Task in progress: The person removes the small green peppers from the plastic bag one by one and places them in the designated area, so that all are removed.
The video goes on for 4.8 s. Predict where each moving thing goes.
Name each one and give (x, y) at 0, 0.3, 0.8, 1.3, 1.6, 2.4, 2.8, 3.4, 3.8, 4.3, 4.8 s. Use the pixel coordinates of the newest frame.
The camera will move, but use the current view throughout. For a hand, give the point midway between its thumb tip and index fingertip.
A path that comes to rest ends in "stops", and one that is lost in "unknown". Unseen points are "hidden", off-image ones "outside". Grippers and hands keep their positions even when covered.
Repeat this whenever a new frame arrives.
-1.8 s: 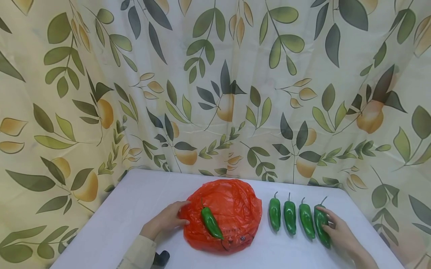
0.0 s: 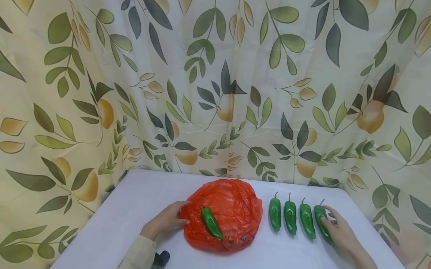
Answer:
right hand: (331, 209) (329, 205) (319, 200) (303, 201) (292, 205) (271, 212) (252, 211) (231, 214) (222, 215) (217, 217) (214, 223)

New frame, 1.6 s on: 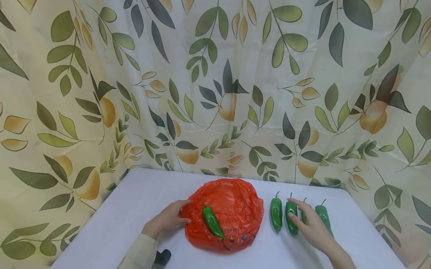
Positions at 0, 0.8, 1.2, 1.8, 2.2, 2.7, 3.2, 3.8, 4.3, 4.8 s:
small green pepper: (213, 222) (213, 222) (213, 222) (213, 222) (213, 222) (213, 222) (211, 222) (212, 222) (220, 215) (230, 213)
right hand: (294, 205) (272, 212) (253, 211) (232, 213) (224, 214) (218, 217) (215, 222) (217, 225) (226, 217) (232, 213)

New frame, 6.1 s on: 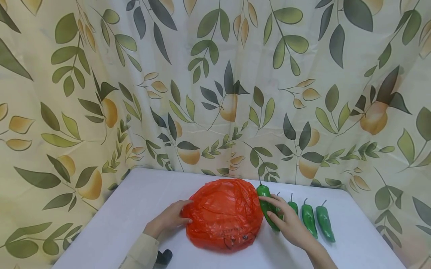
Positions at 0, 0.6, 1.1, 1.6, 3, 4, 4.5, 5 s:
small green pepper: (268, 207) (286, 202) (299, 200) (314, 201) (342, 219) (342, 227) stops
right hand: (270, 204) (288, 198) (303, 197) (319, 196) (348, 211) (348, 218) stops

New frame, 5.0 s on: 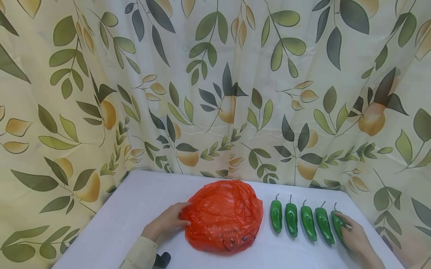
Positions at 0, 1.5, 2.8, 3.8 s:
right hand: (347, 219) (331, 203) (308, 202) (301, 203)

